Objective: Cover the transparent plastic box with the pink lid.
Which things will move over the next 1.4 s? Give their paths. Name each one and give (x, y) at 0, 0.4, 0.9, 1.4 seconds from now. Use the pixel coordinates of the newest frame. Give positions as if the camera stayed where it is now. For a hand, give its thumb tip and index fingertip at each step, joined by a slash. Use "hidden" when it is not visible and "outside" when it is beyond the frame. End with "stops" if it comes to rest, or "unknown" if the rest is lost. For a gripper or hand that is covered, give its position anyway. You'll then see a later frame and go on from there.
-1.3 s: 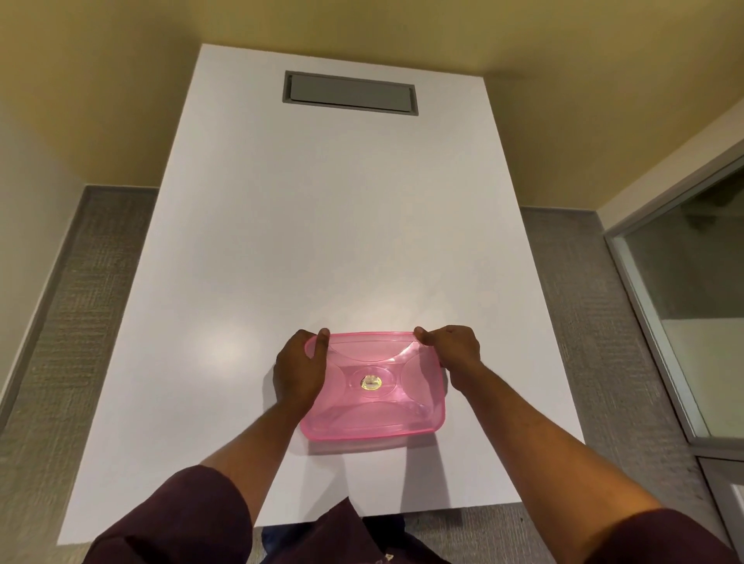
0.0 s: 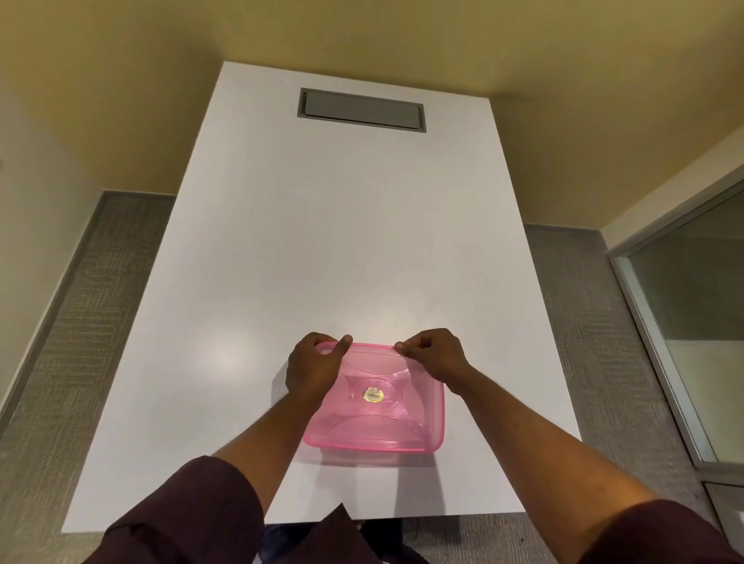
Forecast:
pink plastic lid: (374, 397) (373, 398) (367, 322) (361, 250)
transparent plastic box: (373, 409) (372, 411) (365, 337) (360, 261)
left hand: (350, 336)/(335, 345) (305, 350)/(316, 371) (315, 295)/(315, 307) (318, 228)/(317, 236)
right hand: (394, 349)/(404, 356) (437, 360)/(418, 383) (425, 287)/(409, 308) (410, 223)/(405, 241)

